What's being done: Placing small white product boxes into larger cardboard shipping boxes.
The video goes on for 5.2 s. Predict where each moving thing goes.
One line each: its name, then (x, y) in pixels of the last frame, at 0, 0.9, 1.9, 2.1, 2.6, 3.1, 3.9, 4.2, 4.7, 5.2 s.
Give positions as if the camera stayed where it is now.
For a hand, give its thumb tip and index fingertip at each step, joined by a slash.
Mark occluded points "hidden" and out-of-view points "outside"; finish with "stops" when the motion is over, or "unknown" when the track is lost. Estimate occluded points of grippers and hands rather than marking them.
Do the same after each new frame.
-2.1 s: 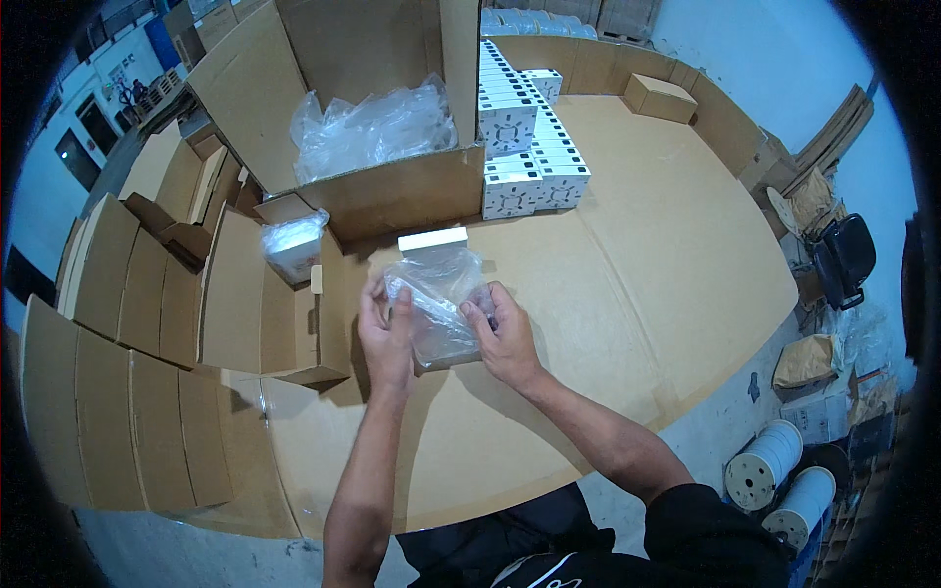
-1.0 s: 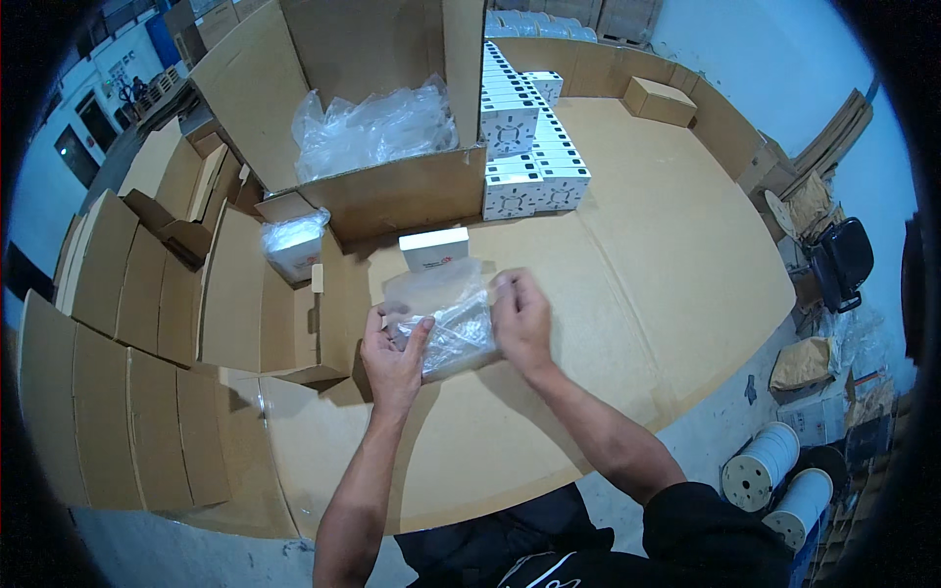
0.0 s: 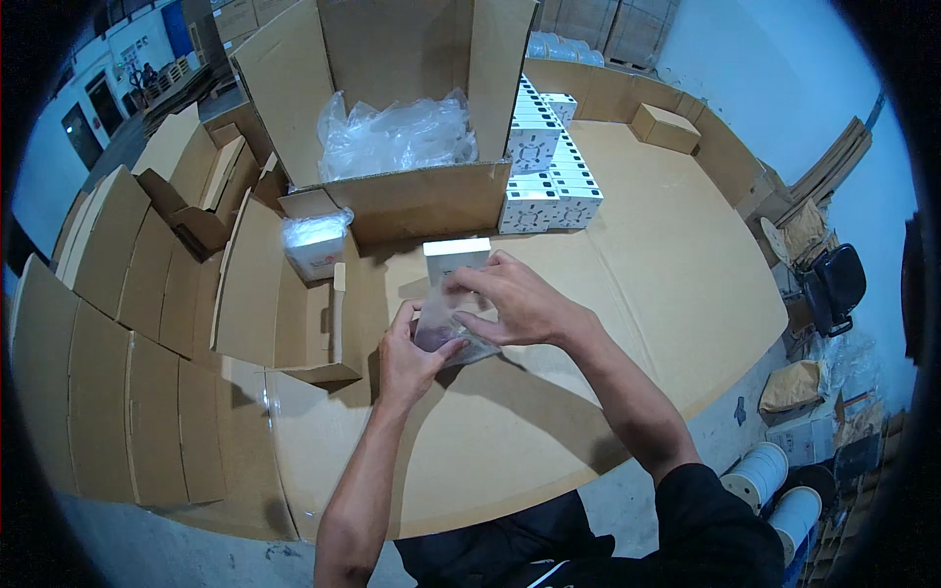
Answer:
small white product box: (456, 257) (456, 261) (465, 228) (462, 236) (460, 261) (451, 293) (442, 285) (442, 279) (437, 282) (445, 287)
clear plastic bag: (448, 323) (443, 305) (445, 309) (443, 308) (447, 312) (454, 325) (440, 288) (442, 276) (437, 276) (445, 281)
left hand: (465, 340)/(431, 307) (461, 337)/(432, 301) (454, 346)/(426, 303) (453, 344)/(425, 302) (454, 346)/(429, 308) (448, 318)/(440, 306) (404, 262)/(416, 257) (397, 254)/(417, 237) (390, 253)/(410, 235) (435, 271)/(424, 252)
right hand: (468, 313)/(462, 300) (488, 269)/(477, 236) (499, 239)/(507, 238) (499, 242)/(507, 239) (493, 253)/(505, 248) (472, 270)/(480, 259) (477, 260)/(476, 257) (482, 258)/(482, 255) (483, 258)/(479, 251) (477, 259)/(465, 255)

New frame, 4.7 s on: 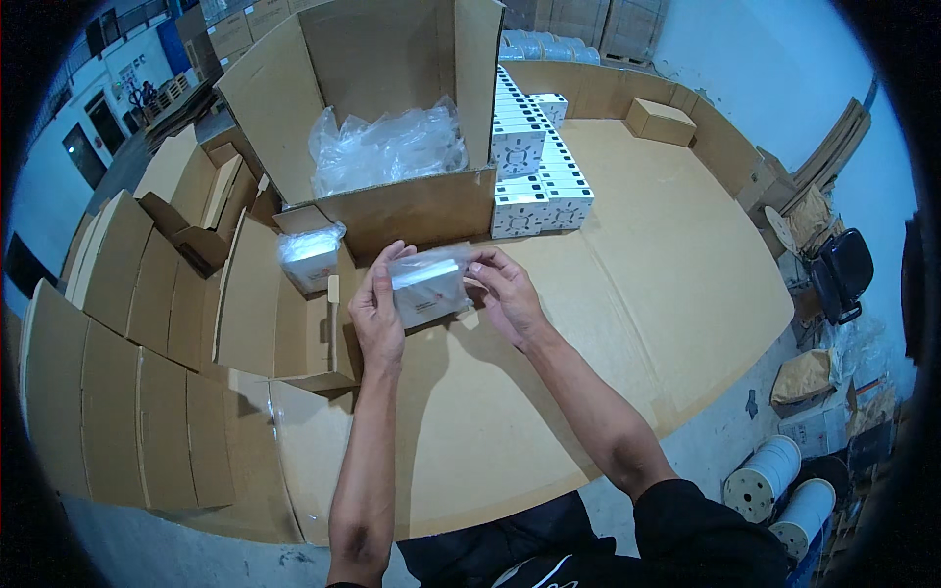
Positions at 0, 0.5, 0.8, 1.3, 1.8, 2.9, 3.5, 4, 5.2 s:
small white product box: (429, 290) (437, 294) (437, 293) (444, 303) (440, 300) (439, 303) (420, 240) (321, 244) (314, 273)
clear plastic bag: (429, 284) (437, 288) (437, 287) (443, 297) (438, 296) (439, 300) (419, 240) (319, 245) (313, 268)
left hand: (381, 265)/(401, 245) (425, 280)/(416, 261) (427, 285)/(423, 273) (416, 280)/(411, 289) (413, 275)/(401, 275) (438, 298)/(428, 279) (451, 394)/(419, 347) unknown
right hand: (474, 264)/(470, 257) (468, 265)/(457, 262) (453, 283)/(448, 265) (460, 277)/(461, 280) (464, 298)/(450, 278) (458, 297)/(450, 278) (455, 242)/(449, 224) (354, 242)/(349, 224) (343, 273)/(332, 232)

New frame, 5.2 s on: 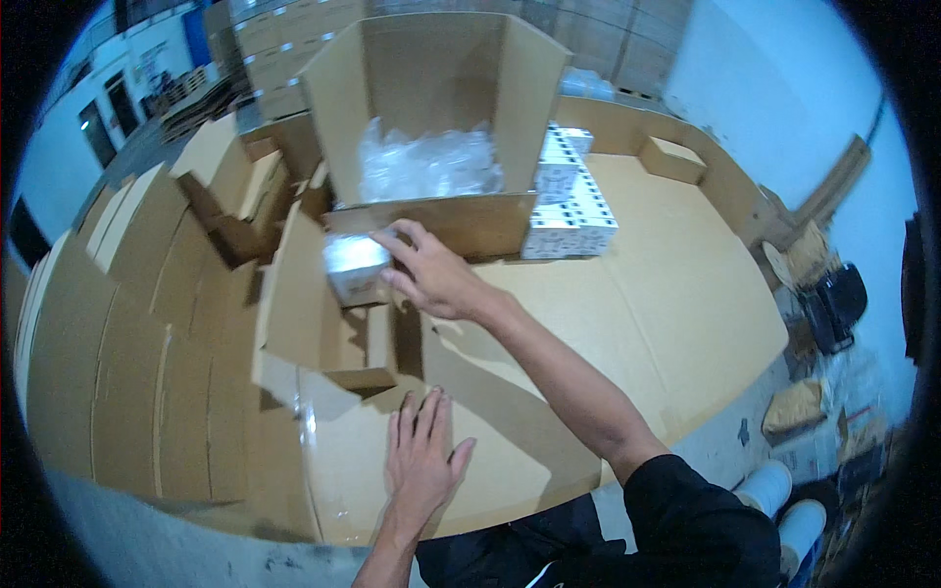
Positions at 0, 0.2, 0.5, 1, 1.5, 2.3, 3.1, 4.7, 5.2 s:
small white product box: hidden hidden (604, 139) (578, 149) (573, 144) (630, 257) (478, 282) (488, 292) (488, 292)
left hand: (471, 444)/(446, 399) (476, 421)/(455, 376) (481, 324)/(475, 297) (468, 297)/(468, 280) (468, 293)/(466, 277) (484, 328)/(485, 308) (459, 299)/(450, 276) (482, 170)/(483, 165) (475, 191)/(466, 183)
right hand: (389, 276)/(381, 237) (450, 283)/(445, 254) (598, 211)/(593, 204) (582, 161)/(579, 139) (584, 163)/(578, 146) (631, 260)/(634, 248) (502, 307)/(503, 292) (525, 321)/(523, 309) (522, 323)/(519, 315)

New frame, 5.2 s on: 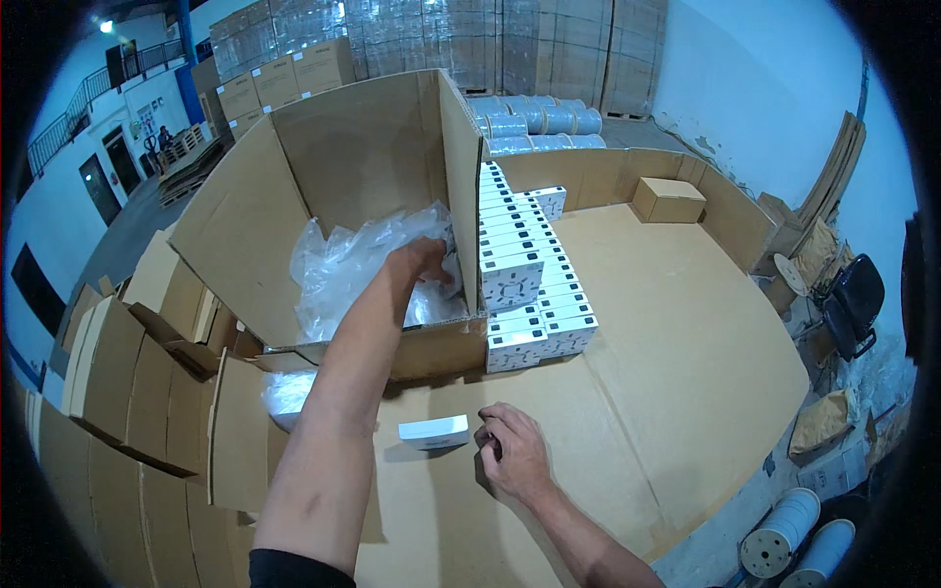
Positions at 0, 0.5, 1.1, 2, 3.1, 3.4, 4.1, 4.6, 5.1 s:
clear plastic bag: hidden (432, 239) (413, 316) (453, 492) (479, 496) (471, 496) (455, 498) (448, 486) (424, 470)
left hand: (443, 280)/(434, 270) (437, 251)/(430, 244) (393, 319)/(378, 321) (441, 490)/(429, 482) (451, 490)/(442, 469) (429, 474)/(428, 476) (420, 469)/(422, 470) (399, 463)/(406, 470) (372, 463)/(383, 470)
right hand: (492, 443)/(488, 435) (491, 440)/(488, 435) (500, 440)/(493, 436) (463, 492)/(472, 487) (504, 442)/(508, 457) (502, 445)/(507, 459) (493, 486)/(491, 479) (489, 457)/(492, 448) (473, 487)/(481, 496)

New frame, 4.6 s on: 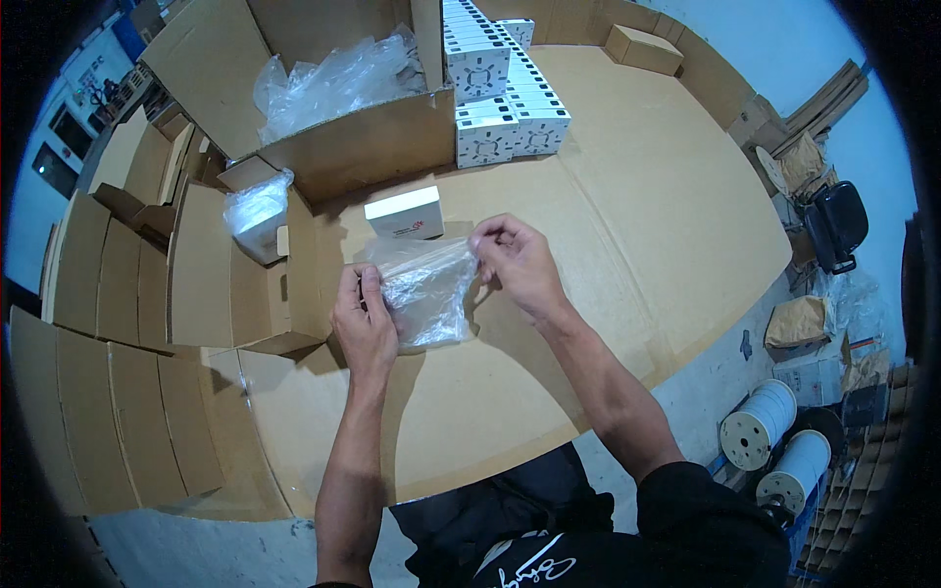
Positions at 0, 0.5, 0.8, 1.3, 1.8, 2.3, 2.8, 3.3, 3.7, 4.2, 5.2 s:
clear plastic bag: (422, 291) (395, 273) (403, 277) (437, 291) (428, 303) (416, 291) (416, 289) (425, 283) (422, 292) (411, 286) (409, 270)
left hand: (367, 268)/(375, 280) (337, 269)/(350, 281) (346, 272)/(357, 280) (385, 268)/(393, 277) (362, 260)/(377, 275) (374, 272)/(384, 281) (355, 274)/(365, 279) (424, 291)/(397, 263) (424, 293)/(401, 266) (441, 308)/(404, 267) (428, 300)/(385, 254)
right hand: (464, 251)/(466, 244) (449, 290)/(459, 302) (447, 264)/(449, 275) (463, 244)/(459, 259) (468, 240)/(464, 265) (429, 286)/(440, 289) (452, 255)/(454, 272) (498, 217)/(489, 220) (439, 264)/(438, 246) (410, 274)/(411, 265) (433, 218)/(424, 193)

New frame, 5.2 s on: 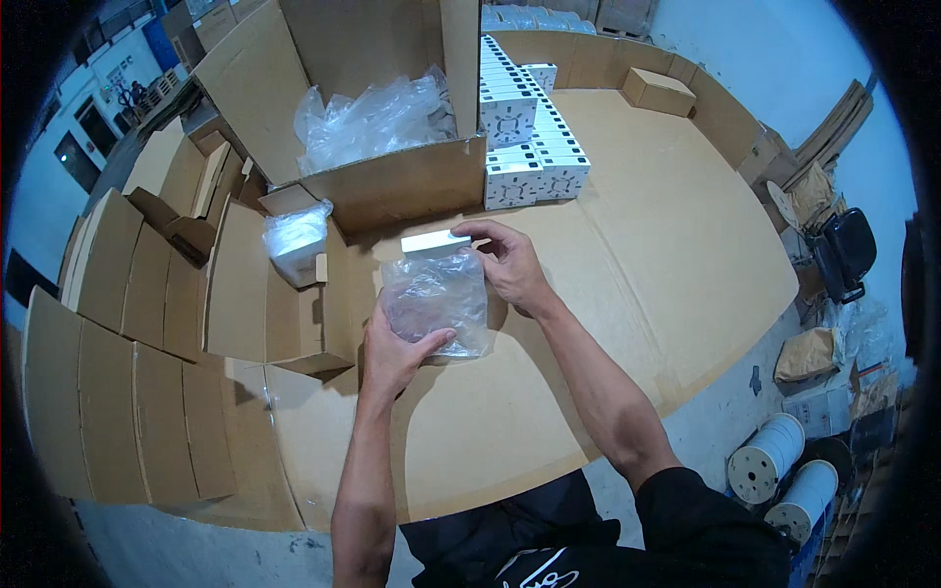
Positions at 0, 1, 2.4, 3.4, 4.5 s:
small white product box: (437, 250) (450, 227) (428, 264) (432, 274) (438, 281)
clear plastic bag: (437, 303) (436, 307) (438, 296) (431, 268) (435, 275)
left hand: (453, 331)/(415, 287) (450, 331)/(415, 288) (410, 271)/(414, 267) (382, 260)/(398, 245) (407, 266)/(401, 279)
right hand: (461, 255)/(454, 231) (488, 234)/(497, 224) (465, 251)/(463, 249) (471, 244)/(468, 232) (457, 256)/(474, 263)

